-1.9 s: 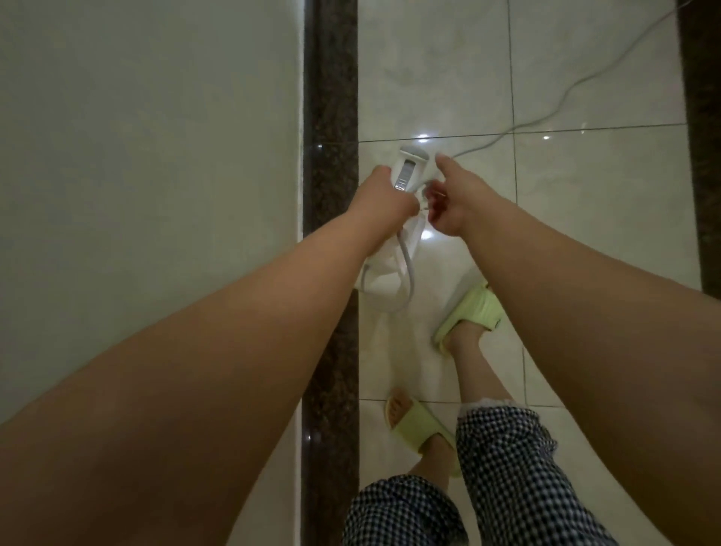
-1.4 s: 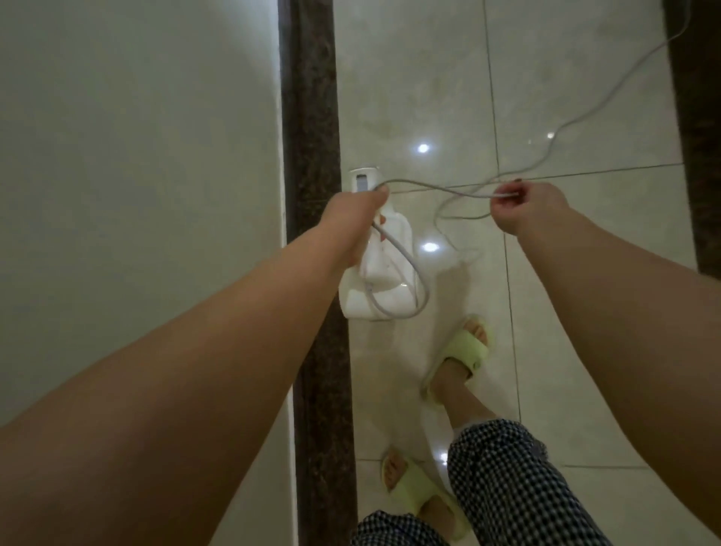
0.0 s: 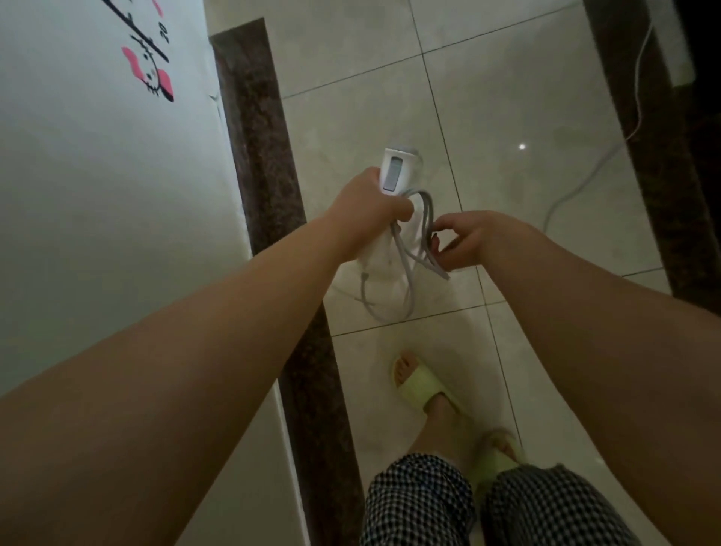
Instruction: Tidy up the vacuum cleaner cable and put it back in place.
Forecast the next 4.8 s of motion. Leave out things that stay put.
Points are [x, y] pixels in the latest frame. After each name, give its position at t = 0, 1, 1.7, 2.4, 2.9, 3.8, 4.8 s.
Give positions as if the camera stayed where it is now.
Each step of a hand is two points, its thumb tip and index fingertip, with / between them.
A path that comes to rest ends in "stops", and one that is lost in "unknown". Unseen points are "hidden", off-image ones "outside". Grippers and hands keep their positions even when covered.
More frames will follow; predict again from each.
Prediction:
white handheld vacuum cleaner: [385, 242] [519, 1] outside outside outside outside outside
grey vacuum power cord: [419, 242] outside outside outside outside outside outside
left hand: [413, 211]/[401, 190] outside outside outside outside outside outside
right hand: [426, 231]/[426, 243] outside outside outside outside outside outside

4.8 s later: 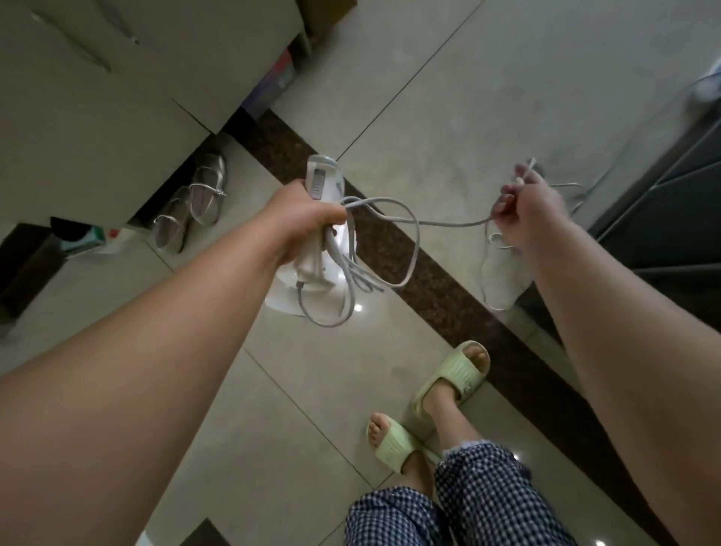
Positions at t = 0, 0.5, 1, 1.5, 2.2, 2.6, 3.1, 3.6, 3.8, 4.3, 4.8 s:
white handheld vacuum cleaner: [315, 248] [453, 110] outside outside outside outside outside outside outside outside outside
grey vacuum power cord: [372, 242] [486, 119] [468, 65] outside outside outside outside outside outside outside outside
left hand: [348, 217]/[336, 199] [480, 35]/[485, 58] outside outside outside outside outside outside outside outside outside
right hand: [511, 194]/[511, 170] [487, 138]/[474, 95] [528, 18]/[517, 33] [561, 3]/outside outside outside outside outside outside outside outside

